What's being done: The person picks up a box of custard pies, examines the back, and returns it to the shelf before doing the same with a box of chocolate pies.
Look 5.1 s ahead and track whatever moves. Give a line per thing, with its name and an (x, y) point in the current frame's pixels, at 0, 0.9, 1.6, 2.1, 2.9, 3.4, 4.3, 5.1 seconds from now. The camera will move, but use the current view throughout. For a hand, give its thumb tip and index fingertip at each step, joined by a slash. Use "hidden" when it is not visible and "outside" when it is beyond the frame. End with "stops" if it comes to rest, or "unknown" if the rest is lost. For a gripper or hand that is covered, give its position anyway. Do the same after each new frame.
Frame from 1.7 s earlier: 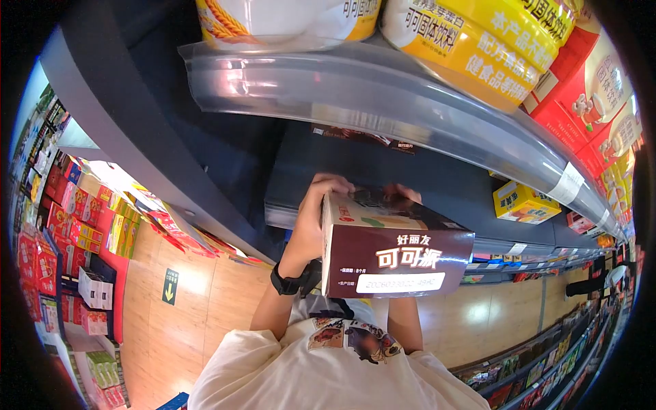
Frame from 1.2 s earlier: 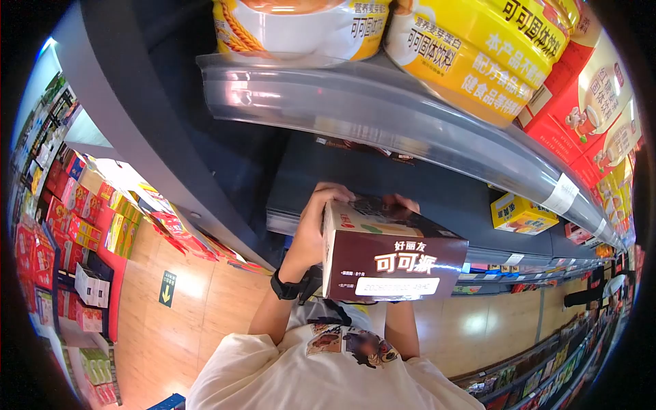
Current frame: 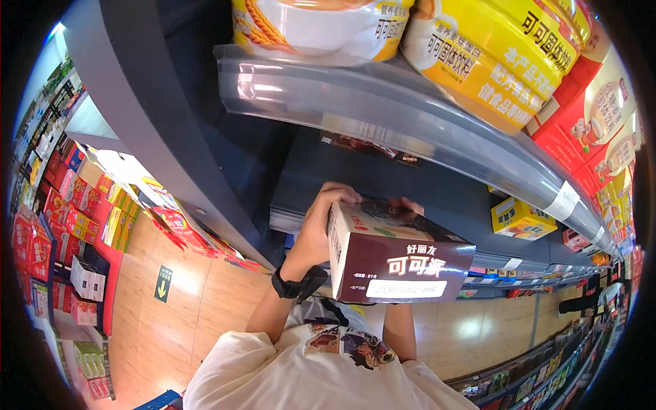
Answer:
right hand: (396, 196)/(382, 201) (399, 196)/(382, 203) (398, 195)/(383, 206) (395, 198)/(383, 202) (395, 200)/(382, 203) (393, 206)/(385, 206) (396, 205)/(386, 204) (409, 203)/(397, 203)

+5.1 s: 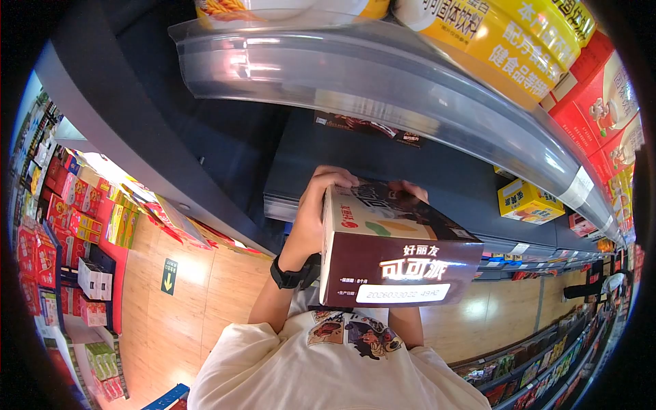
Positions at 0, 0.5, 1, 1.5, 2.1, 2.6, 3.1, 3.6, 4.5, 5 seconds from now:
brown and cream chocolate pie box: (397, 243) (396, 243) (398, 243) (399, 241) (398, 241) (396, 242) (400, 241) (396, 239) (363, 230) (353, 224)
left hand: (362, 224)/(345, 185) (362, 226)/(344, 184) (362, 224)/(345, 184) (361, 223)/(344, 184) (362, 223)/(345, 183) (362, 222)/(346, 183) (364, 223)/(348, 184) (363, 220)/(346, 183) (337, 207)/(349, 171) (362, 205)/(349, 182)
right hand: (412, 184)/(399, 184) (405, 183)/(390, 183) (405, 188)/(388, 187) (398, 192)/(389, 186) (398, 179)/(380, 185) (400, 182)/(386, 182) (402, 179)/(384, 185) (395, 189)/(386, 182) (375, 215)/(401, 178) (374, 217)/(402, 180)

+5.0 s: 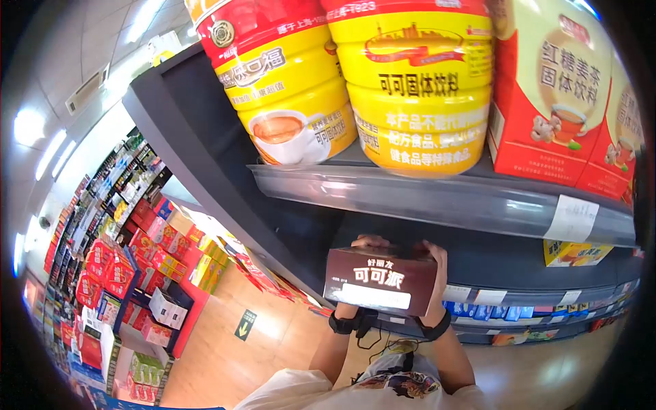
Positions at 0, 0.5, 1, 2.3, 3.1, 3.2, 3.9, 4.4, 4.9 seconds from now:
brown and cream chocolate pie box: (380, 279) (370, 269) (371, 269) (365, 276) (404, 258) (415, 250) (432, 236) (467, 236) (492, 227)
left hand: (386, 264)/(378, 248) (381, 254)/(378, 242) (371, 257)/(375, 243) (315, 293)/(327, 275) (359, 308)/(349, 247) (368, 290)/(361, 235) (383, 245)/(385, 194) (449, 253)/(432, 207) (496, 240)/(478, 226)
right hand: (399, 274)/(424, 244) (395, 275)/(426, 241) (393, 274)/(426, 243) (402, 285)/(394, 268) (438, 293)/(444, 272) (452, 291)/(460, 271) (475, 252)/(495, 225) (494, 252)/(523, 226) (494, 256)/(511, 239)

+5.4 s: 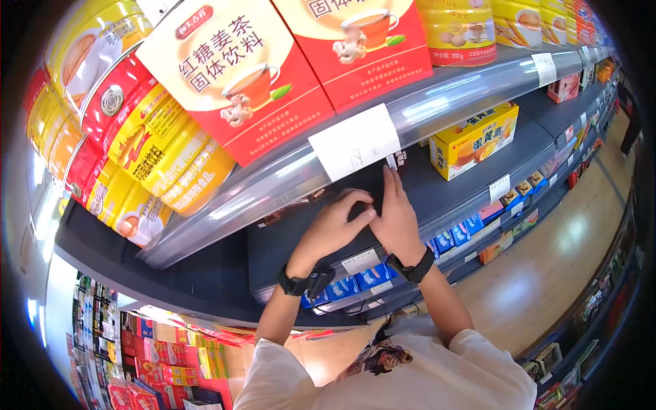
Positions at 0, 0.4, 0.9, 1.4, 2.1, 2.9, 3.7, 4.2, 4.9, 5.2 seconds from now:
brown and cream chocolate pie box: (292, 208) (303, 202) (308, 211) (316, 216) (325, 221) stops
left hand: (371, 212)/(369, 200) (283, 194)/(274, 185) (310, 217)/(294, 187) (316, 225)/(290, 196) (291, 235)/(270, 226) (280, 235)/(274, 230) (280, 236)/(275, 232) (273, 237)/(276, 240) (272, 232)/(272, 235) (270, 231)/(270, 233)
right hand: (372, 205)/(391, 166) (366, 208)/(372, 186) (359, 215)/(365, 186) (352, 225)/(367, 191) (367, 211)/(373, 181) (369, 199)/(374, 180) (370, 202)/(374, 182) stops

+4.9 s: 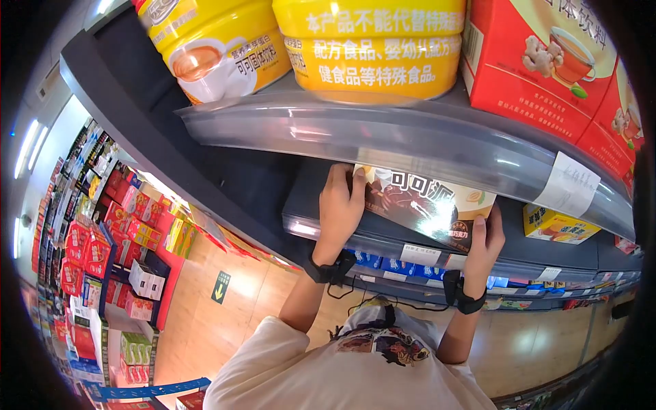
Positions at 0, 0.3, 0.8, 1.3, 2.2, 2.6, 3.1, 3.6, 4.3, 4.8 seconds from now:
brown and cream chocolate pie box: (422, 202) (423, 202) (422, 204) (425, 216) (422, 209) (425, 215) (426, 207) (418, 204) (427, 219) (422, 208)
left hand: (360, 171)/(354, 172) (360, 170)/(354, 169) (362, 177)/(354, 173) (364, 181)/(357, 173) (361, 178)/(355, 172) (364, 179)/(353, 167) (365, 174)/(354, 160) (369, 180)/(354, 169) stops
right hand: (480, 216)/(487, 198) (480, 217)/(487, 197) (479, 219)/(488, 198) (479, 216)/(479, 211) (477, 222)/(490, 200) stops

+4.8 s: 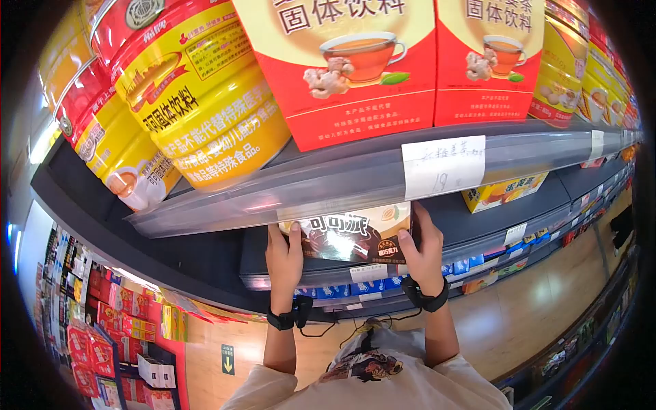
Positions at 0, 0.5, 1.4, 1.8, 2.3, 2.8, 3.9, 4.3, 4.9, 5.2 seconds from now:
brown and cream chocolate pie box: (346, 233) (346, 234) (342, 234) (340, 234) (341, 241) (346, 242) (339, 240) (338, 239) (322, 289) (291, 302)
left hand: (293, 225)/(281, 217) (293, 226)/(285, 223) (291, 226)/(280, 221) (291, 228)/(280, 222) (289, 229)/(279, 219) (293, 228)/(289, 219) (276, 223)/(278, 222) (271, 235)/(269, 228) (272, 372)/(228, 292) (261, 373)/(196, 321)
right hand: (401, 230)/(412, 201) (400, 230)/(412, 203) (398, 231)/(408, 202) (398, 230)/(407, 206) (397, 223)/(402, 204) (400, 224)/(407, 212) (400, 227)/(404, 207) (406, 229)/(409, 205) (397, 264)/(389, 221) (360, 248)/(346, 232)

